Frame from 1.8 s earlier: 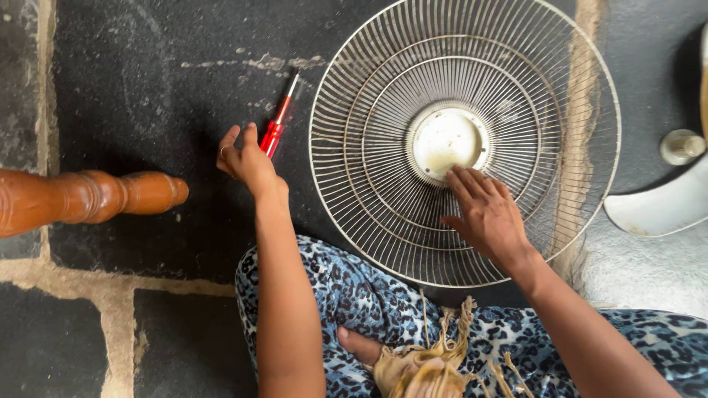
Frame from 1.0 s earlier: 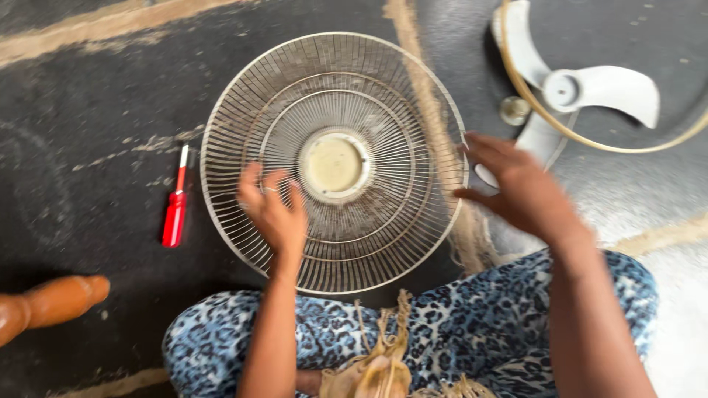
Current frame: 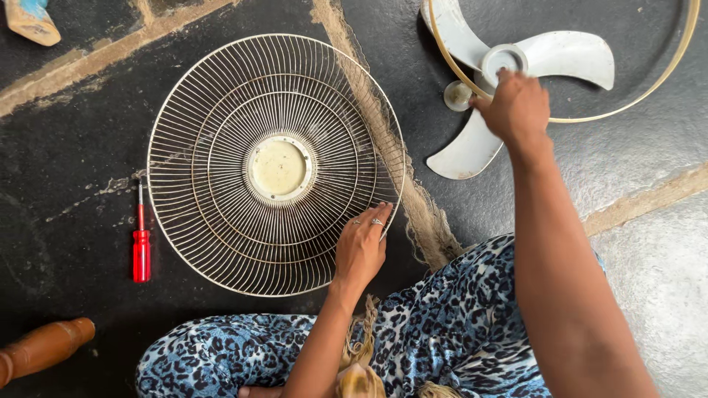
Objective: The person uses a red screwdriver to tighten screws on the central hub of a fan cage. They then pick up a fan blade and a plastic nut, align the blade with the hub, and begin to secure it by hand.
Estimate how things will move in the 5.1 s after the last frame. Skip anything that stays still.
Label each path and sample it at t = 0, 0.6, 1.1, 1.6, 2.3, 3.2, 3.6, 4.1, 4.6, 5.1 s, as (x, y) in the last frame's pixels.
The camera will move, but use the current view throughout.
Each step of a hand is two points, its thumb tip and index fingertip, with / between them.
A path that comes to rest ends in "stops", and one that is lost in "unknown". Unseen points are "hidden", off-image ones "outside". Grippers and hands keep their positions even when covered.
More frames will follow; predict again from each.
grey three-bladed fan blade: (503, 64) (503, 64) (503, 64) (503, 64) (420, 30) (235, 169) (243, 192) (298, 176) (302, 194) (256, 208)
off-white plastic nut: (458, 96) (458, 96) (458, 96) (458, 96) (458, 96) (453, 106) (455, 121) (432, 123) (351, 182) (330, 196)
tan plastic fan guard ring: (562, 28) (528, 54) (638, 13) (633, 25) (667, 46) (558, 46) stops
left hand: (381, 234)/(387, 205) (416, 211)/(407, 186) (457, 194)/(449, 173) (503, 155)/(480, 110) (467, 113)/(442, 80) (290, 248)/(264, 227) (288, 263)/(256, 243) (297, 256)/(261, 239) (285, 245)/(269, 218) (231, 256)/(238, 238)
right hand: (470, 103)/(497, 81) (443, 147)/(448, 136) (613, 62)/(623, 51) (586, 75)/(596, 62) (625, 45)/(639, 31) (455, 112)/(460, 95) (456, 120)/(464, 108) (428, 139)/(431, 118) (349, 199)/(346, 177) (324, 209)/(321, 189)

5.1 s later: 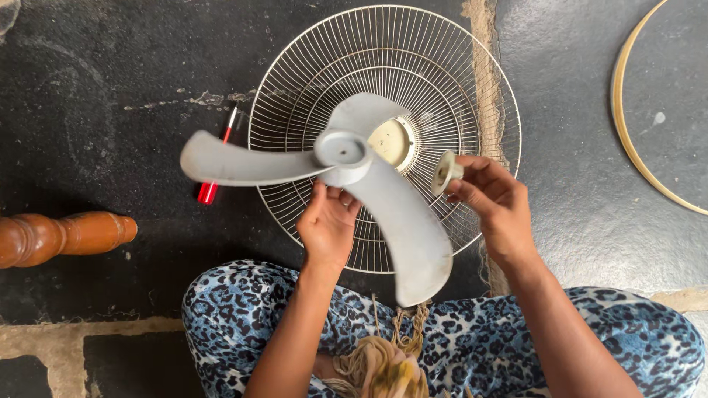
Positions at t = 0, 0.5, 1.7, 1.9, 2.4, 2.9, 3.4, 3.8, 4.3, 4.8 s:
grey three-bladed fan blade: (343, 154) (331, 170) (348, 182) (339, 177) (363, 186) (391, 199) (390, 181) (391, 175) (384, 153) (555, 106)
off-white plastic nut: (447, 172) (448, 170) (470, 159) (472, 160) (507, 149) (426, 195) (449, 179) hidden hidden hidden
left hand: (318, 191)/(331, 176) (337, 207)/(336, 181) (328, 210)/(326, 190) (334, 211)/(330, 188) (350, 204)/(339, 183) (366, 199)/(371, 177) (343, 196)/(364, 168) (321, 194)/(358, 163) (332, 199)/(340, 154) (336, 187)/(354, 159)
right hand: (453, 184)/(453, 162) (455, 181)/(453, 163) (471, 181)/(479, 149) (472, 180)/(479, 147) (503, 168)/(522, 135) (433, 211)/(431, 184) (455, 195)/(454, 163) (428, 214)/(435, 210) (432, 214)/(433, 203) (540, 162)/(531, 161)

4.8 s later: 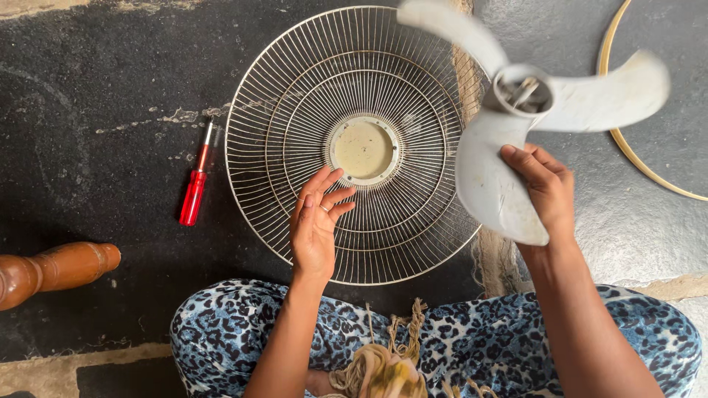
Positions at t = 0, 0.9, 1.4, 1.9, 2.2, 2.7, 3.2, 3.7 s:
grey three-bladed fan blade: (522, 93) (503, 72) (455, 90) (356, 165) (351, 168) (337, 175) (358, 178) (387, 194)
off-white plastic nut: hidden hidden (473, 190) hidden hidden hidden (450, 167) (400, 196)
left hand: (308, 198)/(326, 167) (308, 197)/(329, 176) (311, 194)/(330, 177) (317, 205)/(327, 192) (347, 227)/(351, 195) (326, 203)/(336, 188) (347, 217)/(344, 190) (388, 257)/(374, 220)
right hand: (511, 152)/(503, 151) (468, 166)/(476, 155) (443, 185)/(448, 171) (407, 212)/(406, 203) (407, 212)/(400, 205) (386, 223)/(388, 213) (466, 169)/(454, 149) (398, 224)/(398, 200)

